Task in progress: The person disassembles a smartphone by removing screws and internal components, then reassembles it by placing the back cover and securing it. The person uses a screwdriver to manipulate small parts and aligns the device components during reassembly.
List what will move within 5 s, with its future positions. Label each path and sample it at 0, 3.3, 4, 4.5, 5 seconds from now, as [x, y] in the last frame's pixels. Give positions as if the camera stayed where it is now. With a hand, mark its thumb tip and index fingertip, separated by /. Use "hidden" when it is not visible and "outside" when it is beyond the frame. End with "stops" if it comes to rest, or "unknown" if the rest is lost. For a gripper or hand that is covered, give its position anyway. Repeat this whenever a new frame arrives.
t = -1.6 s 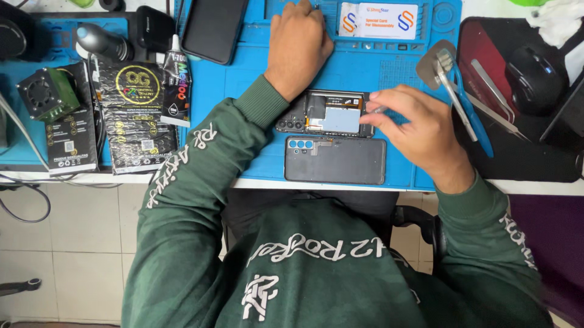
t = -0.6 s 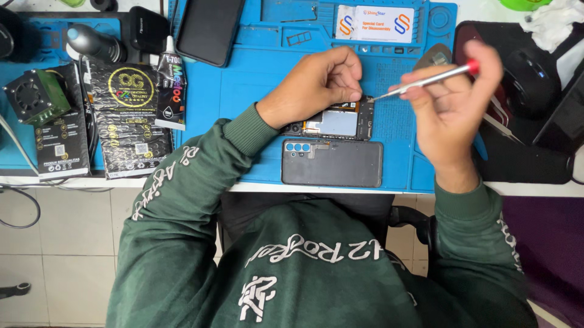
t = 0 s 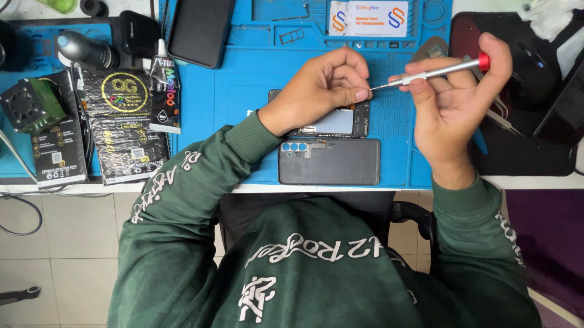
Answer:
silver screwdriver with red cap: [433, 74] [388, 125] [427, 103] [406, 154] [400, 143]
left hand: [363, 93]/[363, 77] [323, 98]/[325, 98] [347, 124]/[352, 106] unknown
right hand: [416, 81]/[483, 46] [381, 130]/[398, 105] [405, 122]/[421, 104] [372, 198]/[377, 150] [372, 182]/[379, 136]

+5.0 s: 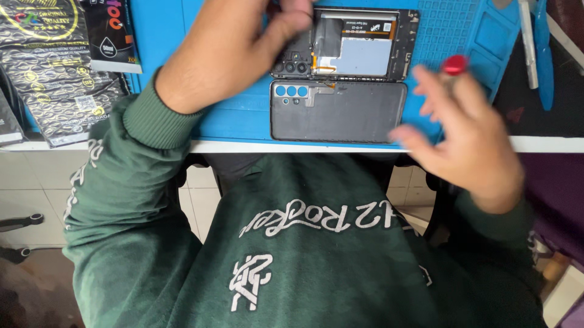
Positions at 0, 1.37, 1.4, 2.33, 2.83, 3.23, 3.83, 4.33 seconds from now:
silver screwdriver with red cap: [448, 82] [455, 34] [456, 34] [420, 54] [404, 64] [439, 51] [482, 36] [457, 74]
Samsung smartphone: hidden [333, 30] [333, 30] [351, 43] [347, 50] [348, 48] [334, 53] [334, 53]
dark gray phone back cover: [339, 111] [339, 111] [339, 111] [339, 111] [339, 111] [339, 111] [330, 119] [333, 124]
right hand: [397, 133]/[418, 69] [401, 66]/[471, 11] [401, 66]/[470, 12] [396, 79]/[412, 71] [394, 87]/[425, 63] [399, 70]/[414, 53] [470, 57]/[489, 20] [383, 165]/[385, 147]

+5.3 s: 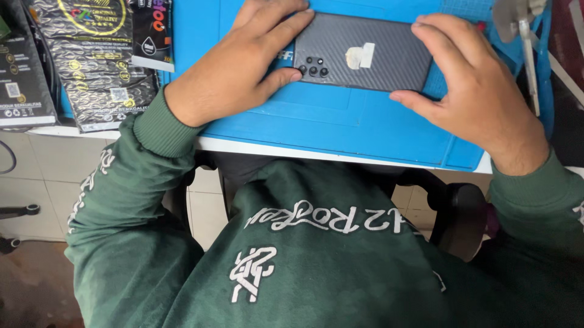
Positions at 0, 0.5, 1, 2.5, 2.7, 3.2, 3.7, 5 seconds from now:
Samsung smartphone: [362, 52] [362, 54] [355, 59] [317, 114] [318, 122] [343, 106] [286, 92] [296, 100]
dark gray phone back cover: [362, 52] [363, 54] [356, 60] [323, 121] [325, 129] [306, 113] [290, 101] hidden
left hand: [296, 77]/[310, 13] [295, 77]/[303, 15] [297, 55]/[299, 16] [290, 126]/[288, 99] [297, 133]/[289, 111] [328, 120]/[303, 85] [278, 109]/[247, 92] [279, 135]/[255, 91]
right hand: [395, 100]/[415, 29] [397, 105]/[414, 28] [381, 98]/[401, 35] [341, 115]/[348, 91] [344, 115]/[349, 98] [365, 95]/[370, 83] [344, 97]/[348, 81] [323, 102]/[312, 96]

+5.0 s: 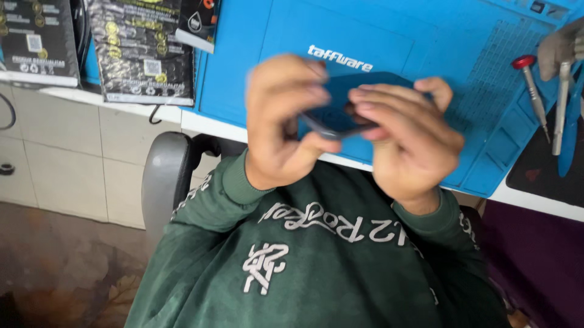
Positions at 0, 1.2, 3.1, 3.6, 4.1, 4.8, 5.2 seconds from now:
Samsung smartphone: [351, 106] [358, 109] [478, 68] [488, 59] [517, 57] [513, 55] [492, 54]
left hand: [338, 140]/[319, 91] [325, 116]/[279, 64] unknown
right hand: [375, 112]/[367, 105] [438, 109]/[444, 92] [431, 142]/[508, 51] [440, 102]/[561, 52] [448, 101]/[563, 47] [448, 98]/[564, 48] [430, 95]/[545, 46]

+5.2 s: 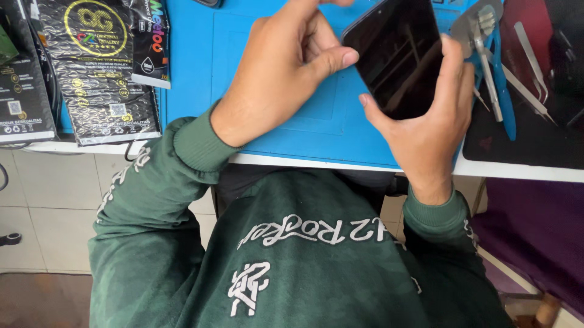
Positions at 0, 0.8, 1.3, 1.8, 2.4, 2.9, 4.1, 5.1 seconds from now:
Samsung smartphone: [398, 56] [350, 85] [346, 110] [346, 115] [365, 98] [362, 102] [323, 78] [335, 78]
left hand: [354, 52]/[345, 10] [325, 99]/[322, 49] [302, 109]/[301, 72] [305, 118]/[302, 78] [359, 111]/[342, 58] [354, 114]/[341, 67] [313, 80]/[302, 48] [317, 87]/[305, 40]
right hand: [366, 100]/[440, 43] [352, 104]/[402, 64] [343, 130]/[371, 88] [349, 135]/[370, 90] [357, 128]/[425, 90] [350, 126]/[422, 92] [310, 126]/[374, 65] [367, 113]/[392, 61]

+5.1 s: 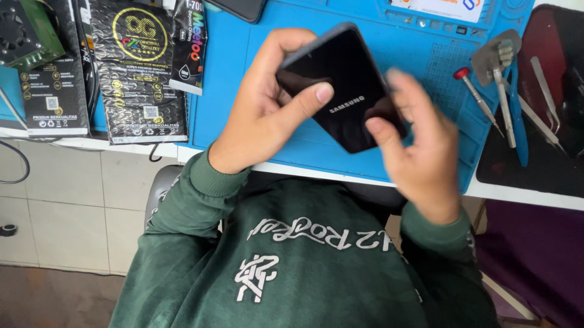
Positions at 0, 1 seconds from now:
Samsung smartphone: [343, 89] [360, 99]
left hand: [326, 95]/[318, 54] [345, 119]/[350, 71]
right hand: [370, 122]/[394, 77] [374, 147]/[395, 98]

